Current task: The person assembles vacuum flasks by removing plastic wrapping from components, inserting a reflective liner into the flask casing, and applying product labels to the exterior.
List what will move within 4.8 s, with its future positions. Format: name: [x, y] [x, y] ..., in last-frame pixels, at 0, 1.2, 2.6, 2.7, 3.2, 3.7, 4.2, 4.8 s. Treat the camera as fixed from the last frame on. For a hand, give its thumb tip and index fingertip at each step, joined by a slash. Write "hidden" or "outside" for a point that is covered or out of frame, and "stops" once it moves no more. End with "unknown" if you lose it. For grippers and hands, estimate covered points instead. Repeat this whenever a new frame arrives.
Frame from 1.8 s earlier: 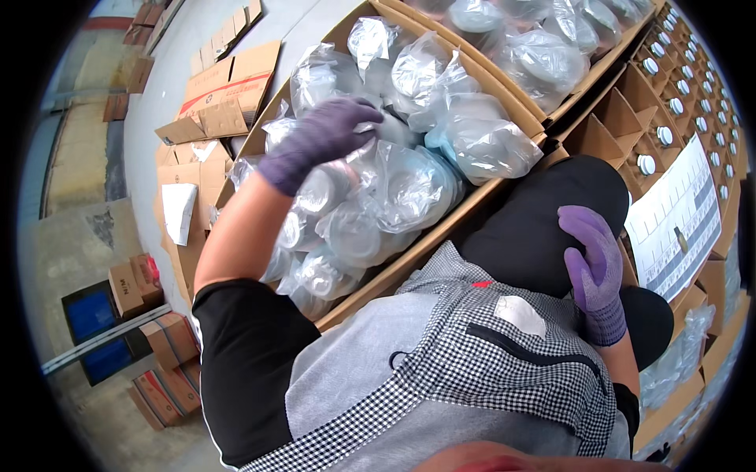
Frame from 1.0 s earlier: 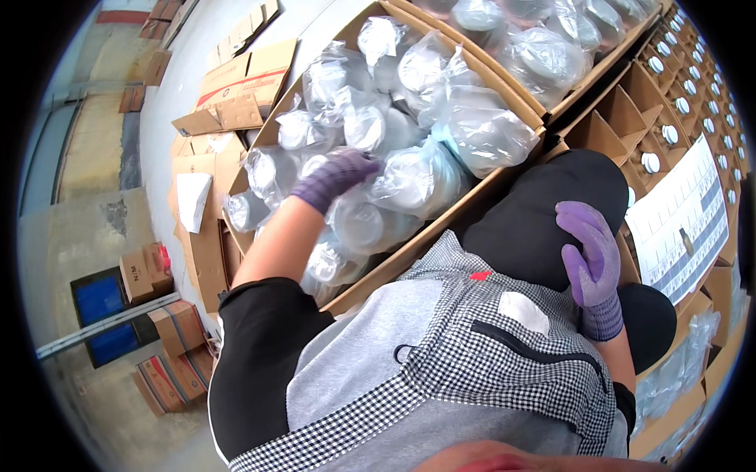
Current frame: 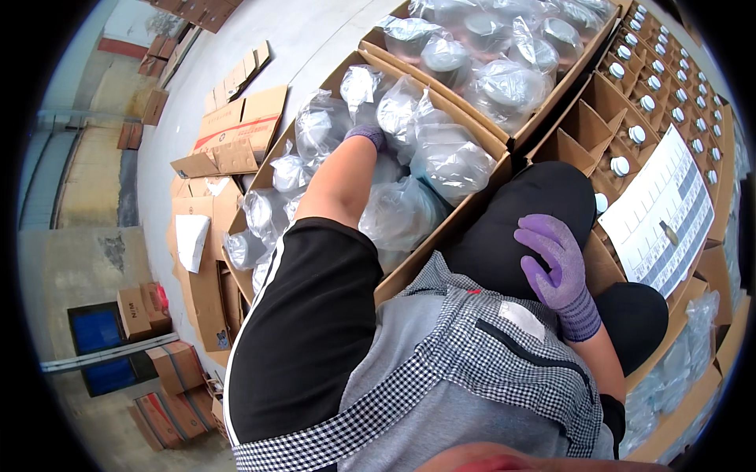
beige flask casing: [376, 156] [333, 150] [637, 328] [633, 303] [678, 330] [684, 355] [675, 363] [675, 346]
clear plastic bag: [376, 153] [332, 147] [586, 338] [575, 318] [611, 330] [614, 341] [605, 343] [592, 338]
grey flask base cap: hidden [264, 97] [693, 286] [686, 273] [702, 291] [717, 311] [719, 313] [738, 187]
round sticker: hidden hidden [637, 363] [629, 326] [667, 346] [679, 373] [678, 390] hidden
left hand: [385, 147]/[375, 140] [327, 130]/[340, 118] [726, 297]/[725, 281] [705, 225]/[686, 254] [676, 351]/[686, 287] [691, 377]/[704, 326] [710, 333]/[731, 257] [733, 230]/[739, 182]
right hand: [528, 262]/[522, 235] [533, 273]/[528, 248] [633, 340]/[634, 307] [625, 342]/[616, 308] [702, 272]/[706, 233] [679, 341]/[735, 263] [701, 364]/[738, 270] unknown

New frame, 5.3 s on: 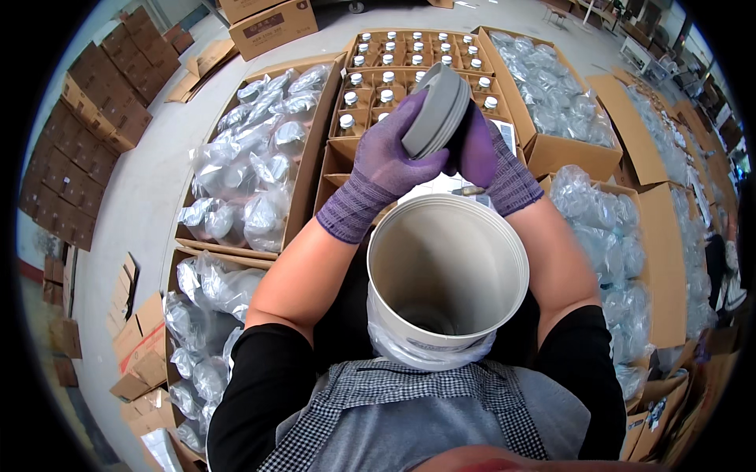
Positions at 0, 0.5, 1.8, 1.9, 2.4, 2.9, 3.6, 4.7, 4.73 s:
clear plastic bag: [430, 350] [430, 350] [430, 350] [430, 350] [430, 350] [430, 350] [430, 350] [411, 342] [413, 341]
grey flask base cap: [437, 111] [464, 110] hidden hidden hidden hidden [433, 128] [440, 224] [444, 221]
reflective glass liner: hidden hidden [511, 126] [501, 138] [447, 221] [440, 252] [430, 259] hidden hidden
left hand: [445, 151]/[427, 103] [462, 165]/[465, 104] [453, 238]/[422, 91] [445, 260]/[413, 94] [451, 281]/[427, 145] [413, 229]/[447, 196] [409, 133]/[401, 129] [374, 301]/[428, 210] [382, 298]/[433, 212]
right hand: [452, 102]/[433, 109] [472, 106]/[455, 90] [619, 102]/[563, 55] [593, 107]/[553, 72] [475, 251]/[488, 183] [510, 292]/[484, 261] [438, 134]/[445, 120] [505, 193]/[456, 169] [503, 197]/[457, 170]

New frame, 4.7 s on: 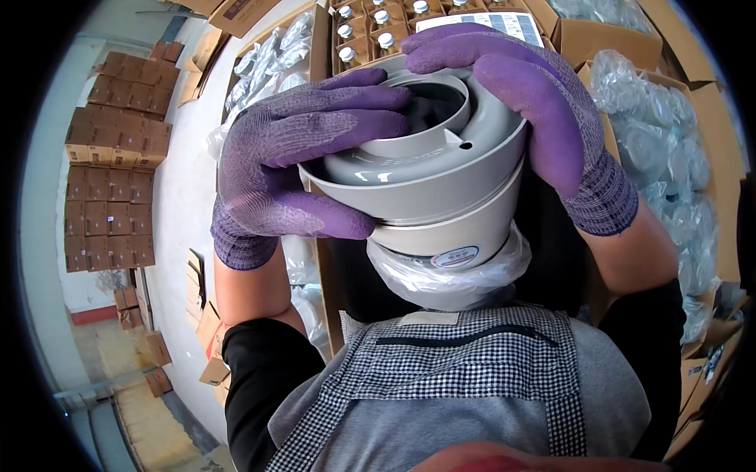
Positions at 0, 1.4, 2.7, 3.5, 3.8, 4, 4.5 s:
beige flask casing: [446, 236] [424, 237] [455, 242] [531, 265] [539, 259] [536, 251] [428, 221]
clear plastic bag: [449, 280] [429, 310] [435, 289] [458, 289] [475, 287] [482, 288] [412, 281]
grey flask base cap: [416, 133] [392, 150] [480, 105] [559, 308] [589, 273] [604, 226] [380, 132]
round sticker: [455, 257] [404, 282] [452, 242] hidden hidden hidden [412, 244]
left hand: [359, 250]/[396, 125] [307, 108]/[357, 63] [481, 174]/[480, 113] [511, 186]/[522, 158] [499, 187]/[501, 162] [475, 190]/[481, 179] [397, 215]/[357, 163]
right hand: [495, 79]/[423, 62] [482, 165]/[386, 100] [464, 62]/[431, 59] [586, 334]/[551, 295] [581, 261]/[588, 241] [580, 209]/[604, 204] [491, 68]/[487, 59]

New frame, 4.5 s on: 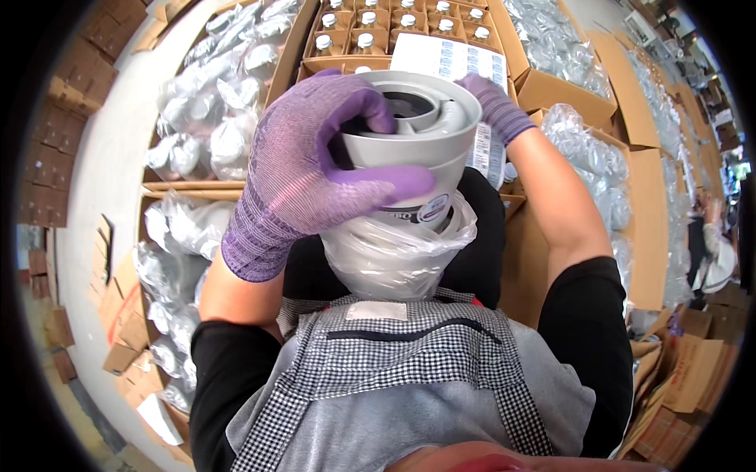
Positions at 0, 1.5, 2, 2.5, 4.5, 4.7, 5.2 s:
beige flask casing: [402, 206] [384, 200] [380, 203] [345, 204] [391, 226] [390, 204] [392, 220]
clear plastic bag: [396, 254] [384, 255] [378, 255] [363, 249] [385, 256] [383, 261] [388, 263]
grey flask base cap: [410, 114] [398, 114] [391, 115] [357, 119] [427, 118] [395, 124] [413, 124]
small scraper knife: hidden [474, 184] [447, 203] [525, 196] [515, 135] [500, 149] [467, 180]
round sticker: [433, 209] [425, 203] [413, 203] hidden hidden hidden hidden
small blue barcode sticker: hidden hidden hidden hidden [378, 216] [382, 195] [398, 202]
left hand: [405, 187]/[374, 134] [377, 133]/[372, 118] [367, 133]/[366, 115] [291, 128]/[301, 111] [445, 192]/[414, 140] [385, 175]/[401, 121] [420, 167]/[408, 122]
right hand: [457, 96]/[455, 87] [462, 191]/[461, 185] [420, 219]/[449, 222] [528, 210]/[514, 220] [453, 127]/[456, 105] [401, 315]/[397, 286] [446, 185]/[454, 178]

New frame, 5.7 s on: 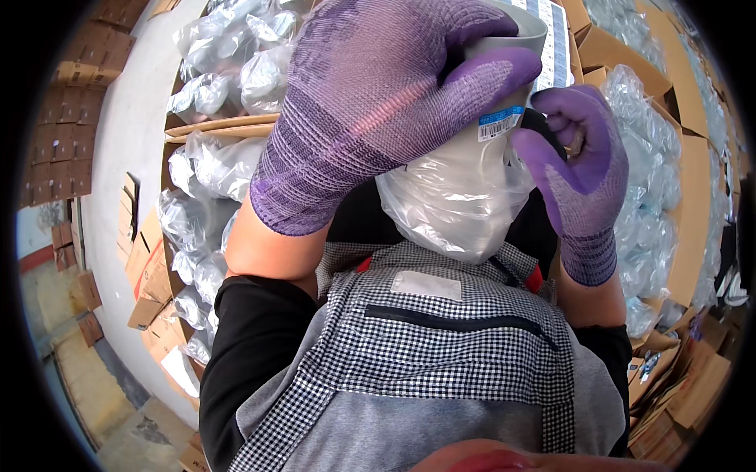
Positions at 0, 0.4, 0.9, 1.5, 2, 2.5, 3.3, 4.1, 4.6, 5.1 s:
beige flask casing: [461, 165] [460, 167] [461, 165] [425, 132] [418, 131] [431, 110] [431, 110] [431, 110] [431, 110] [444, 110]
clear plastic bag: [455, 210] [460, 206] [465, 204] [412, 196] [405, 189] [420, 194] [420, 194] [420, 194] [420, 194] [443, 191]
grey flask base cap: [514, 32] [508, 28] [512, 42] [454, 21] [455, 25] outside outside outside outside outside
small scraper knife: [572, 139] [567, 129] [574, 134] hidden hidden [533, 62] hidden hidden [622, 47] [586, 76]
small blue barcode sticker: [500, 123] [498, 121] [506, 132] [586, 166] hidden hidden hidden hidden hidden hidden
sheet of labels: [547, 41] [547, 41] [547, 41] [547, 41] [547, 41] [500, 50] [517, 32] [532, 38] [487, 46] [487, 46]
blue and white product label: hidden hidden hidden hidden hidden hidden outside outside [604, 11] [513, 64]
left hand: [527, 75]/[510, 24] [531, 83]/[520, 39] [537, 67]/[502, 44] [463, 42]/[454, 13] outside [470, 6]/[444, 7] outside [481, 7]/outside outside [525, 81]/outside
right hand: [511, 137]/[534, 110] [509, 129]/[519, 117] [520, 148]/[527, 140] [587, 166]/[589, 171] [545, 169]/[538, 177] [522, 60]/[521, 58] outside [511, 2]/outside [632, 29]/[609, 6] [538, 81]/outside

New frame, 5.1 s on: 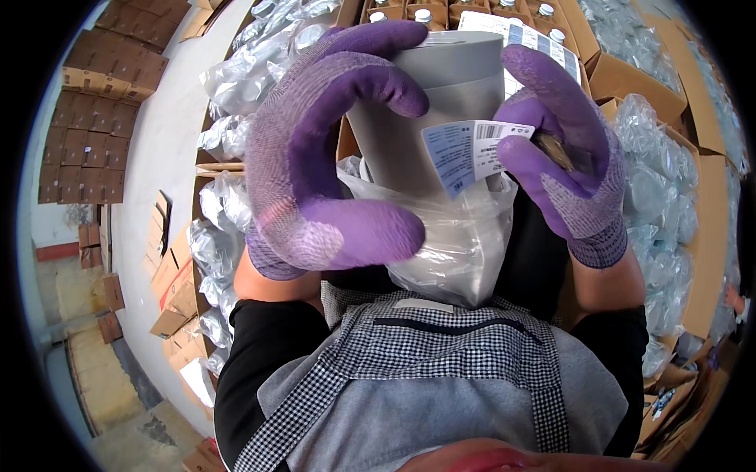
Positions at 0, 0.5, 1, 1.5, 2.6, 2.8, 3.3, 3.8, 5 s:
beige flask casing: [439, 171] [434, 181] [433, 181] [412, 172] [482, 222] [484, 241] [605, 193] [573, 229] [249, 272]
clear plastic bag: [446, 242] [438, 247] [436, 247] [423, 252] [485, 197] [505, 183] [628, 173] [589, 223] [254, 251]
grey flask base cap: [443, 57] [420, 57] [427, 55] [409, 59] [512, 180] [544, 275] hidden [651, 317] [190, 193]
small scraper knife: [552, 150] [539, 134] [537, 128] [596, 133] hidden hidden hidden hidden hidden
blue and white product label: [472, 149] [461, 135] [469, 128] [440, 132] hidden hidden hidden hidden hidden
left hand: [404, 233]/[401, 83] [466, 141]/[451, 123] [476, 136]/[465, 124] [363, 163]/[368, 131] [444, 271]/[477, 172] [386, 358]/[405, 281] [387, 324]/[393, 296] [473, 275]/[478, 267] [255, 281]/[256, 270]
right hand: [503, 160]/[499, 54] [489, 118]/[502, 29] [491, 108]/[501, 28] [563, 105]/[537, 54] [517, 303]/[524, 238] outside unknown

